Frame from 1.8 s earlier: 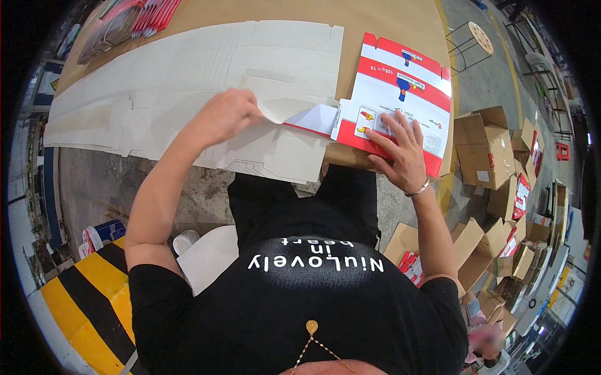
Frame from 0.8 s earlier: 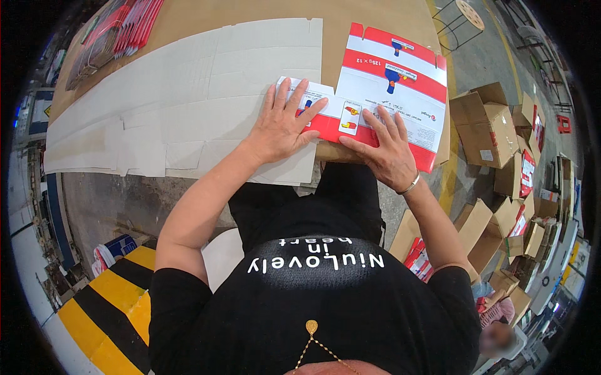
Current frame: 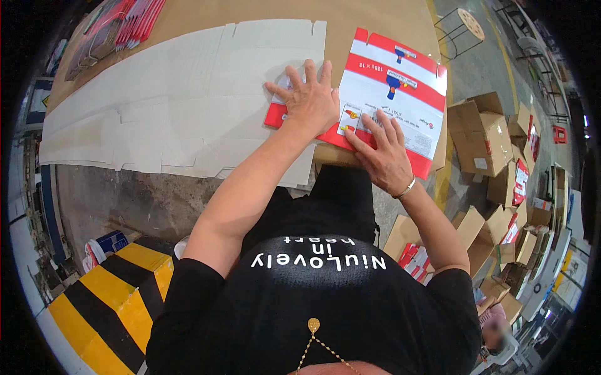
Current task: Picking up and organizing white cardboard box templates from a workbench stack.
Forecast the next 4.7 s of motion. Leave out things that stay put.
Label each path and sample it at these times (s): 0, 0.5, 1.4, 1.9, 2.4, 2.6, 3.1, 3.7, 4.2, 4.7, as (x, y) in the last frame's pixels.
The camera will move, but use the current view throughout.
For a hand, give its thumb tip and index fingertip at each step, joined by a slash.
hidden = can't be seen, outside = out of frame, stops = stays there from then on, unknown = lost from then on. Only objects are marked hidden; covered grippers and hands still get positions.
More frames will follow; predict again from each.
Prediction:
red and white cardboard box template: (380, 105) (396, 20) outside (164, 17) (167, 12) (168, 14) (172, 8) (164, 8) (159, 16) hidden
red and white cardboard box template: (249, 108) (249, 108) (249, 108) (249, 108) (249, 108) (249, 108) (249, 108) (249, 108) (249, 108) (261, 127)
left hand: (331, 92)/(322, 63) (218, 136)/(210, 111) (239, 142)/(226, 115) (232, 141)/(221, 114) (140, 47)/(150, 30) (144, 39)/(155, 26) (141, 45)/(152, 33) (136, 42)/(142, 32) (146, 44)/(152, 28) (151, 99)/(155, 71)
right hand: (361, 154)/(346, 131) (441, 62)/(446, 48) outside (161, 29)/(173, 25) (159, 32)/(170, 25) (166, 28)/(176, 19) (172, 19)/(182, 10) (169, 19)/(177, 10) (158, 32)/(162, 30) (345, 151)/(297, 143)

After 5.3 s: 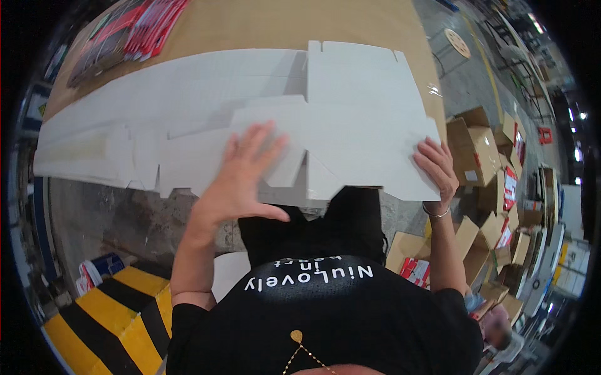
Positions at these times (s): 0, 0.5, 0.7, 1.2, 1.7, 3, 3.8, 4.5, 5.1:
red and white cardboard box template: (329, 136) (385, 143) (387, 150) (387, 148) (428, 167) (378, 138) (384, 127) (381, 129) (391, 129)
left hand: (283, 201)/(284, 138) (359, 175)/(364, 161) (368, 179)/(378, 166) (344, 166)/(364, 148) (391, 196)/(414, 177) (316, 150)/(311, 133) (287, 165)/(294, 134) (286, 121)/(277, 108) (334, 160)/(338, 128)
right hand: (416, 168)/(412, 154) (427, 191)/(444, 178) (407, 180)/(419, 166) (381, 187)/(382, 173) (421, 193)/(424, 186) (379, 179)/(369, 160) (386, 164)/(381, 146) (378, 173)/(370, 153) (370, 174)/(358, 159)

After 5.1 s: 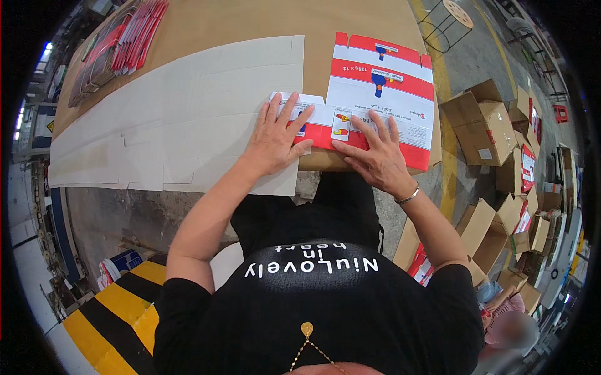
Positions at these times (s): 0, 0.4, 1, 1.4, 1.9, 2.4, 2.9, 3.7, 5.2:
red and white cardboard box template: (371, 105) (370, 107) (372, 105) (360, 88) (381, 23) outside (215, 9) (159, 43) hidden
red and white cardboard box template: (235, 122) (235, 122) (235, 122) (235, 122) (235, 122) (235, 122) (235, 122) (235, 122) (365, 121)
left hand: (311, 145)/(312, 111) (309, 138)/(307, 107) (328, 120)/(317, 90) (318, 87)/(304, 67) (237, 149)/(228, 129) (246, 150)/(236, 127) (245, 159)/(233, 132) (243, 163)/(230, 138) (344, 153)/(347, 140)
right hand: (353, 157)/(334, 142) (346, 157)/(335, 140) (355, 158)/(343, 141) (378, 141)/(360, 128) (416, 51)/(426, 38) outside outside (153, 51)/(159, 43) (425, 165)/(443, 149)

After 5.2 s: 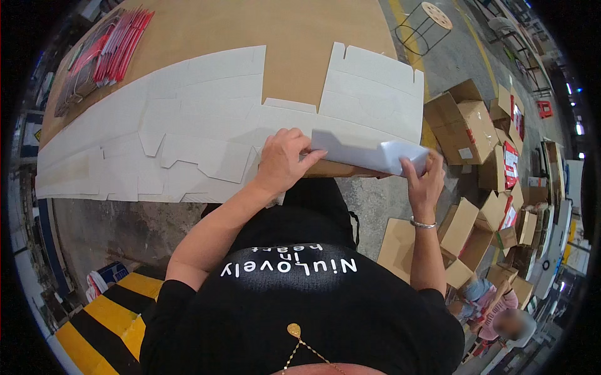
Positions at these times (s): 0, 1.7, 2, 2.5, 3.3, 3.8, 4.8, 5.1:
red and white cardboard box template: (333, 127) (346, 136) (377, 136) (330, 111) (350, 123) (357, 119) (334, 117) (335, 116)
left hand: (312, 159)/(314, 146) (342, 179)/(358, 155) (364, 188)/(374, 165) (287, 175)/(274, 139) (290, 147)/(291, 133) (274, 164)/(279, 138) (218, 133)/(224, 124) (228, 141)/(222, 130)
right hand: (397, 166)/(416, 150) (357, 184)/(352, 194) (389, 172)/(378, 169) (349, 158)/(342, 131) (358, 174)/(344, 154) (368, 160)/(356, 145) (338, 165)/(326, 144) (342, 164)/(321, 151)

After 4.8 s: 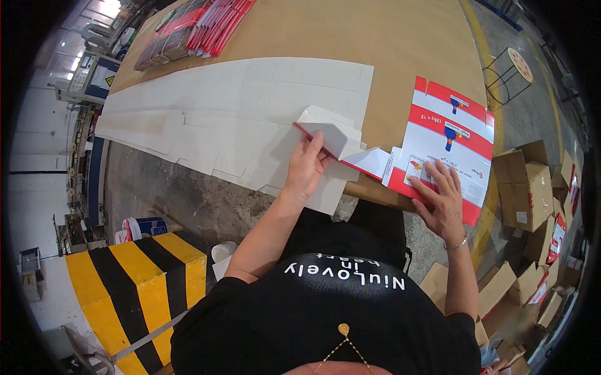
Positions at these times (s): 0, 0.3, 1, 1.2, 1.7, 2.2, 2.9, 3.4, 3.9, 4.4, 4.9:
red and white cardboard box template: (427, 155) (428, 154) (435, 156) (435, 152) (435, 155) (437, 155) (452, 98) (346, 12) (269, 19) (231, 43) hidden
left hand: (318, 136)/(324, 128) (324, 146)/(320, 134) (344, 155)/(351, 133) (359, 179)/(381, 147) (374, 175)/(382, 147) (373, 175)/(382, 149) (346, 143)/(333, 115) (294, 158)/(290, 135) (296, 164)/(296, 140) (287, 173)/(285, 149) (282, 149)/(281, 129)
right hand: (417, 200)/(413, 178) (420, 200)/(408, 183) (418, 201)/(401, 185) (416, 199)/(398, 183) (412, 204)/(395, 187) (414, 204)/(395, 189) (486, 152)/(491, 132) (405, 31)/(399, 26) (312, 6)/(311, 0) (256, 37)/(256, 35) (309, 61)/(289, 61)

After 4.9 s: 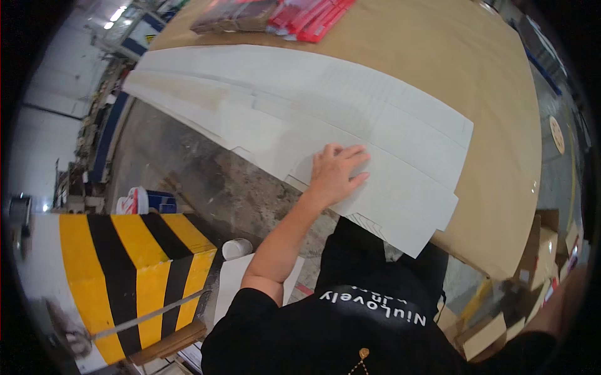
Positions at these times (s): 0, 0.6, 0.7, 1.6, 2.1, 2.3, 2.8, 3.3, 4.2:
red and white cardboard box template: (385, 164) (385, 164) (385, 164) (385, 164) (430, 186) (470, 219) (482, 225) (483, 237) (490, 217)
left hand: (359, 179)/(361, 157) (360, 168)/(360, 151) (355, 168)/(354, 151) (355, 175)/(354, 152) (427, 222)/(430, 172) (432, 272)/(460, 237) (461, 243)/(461, 236) (443, 245)/(462, 240) (448, 280)/(474, 259)
right hand: (481, 136)/(464, 125) (445, 223)/(446, 195) (438, 230)/(441, 199) (422, 239)/(408, 221) (472, 241)/(471, 225) (496, 276)/(496, 266) (499, 271)/(519, 265) (472, 260)/(477, 257) (485, 260)/(498, 240)

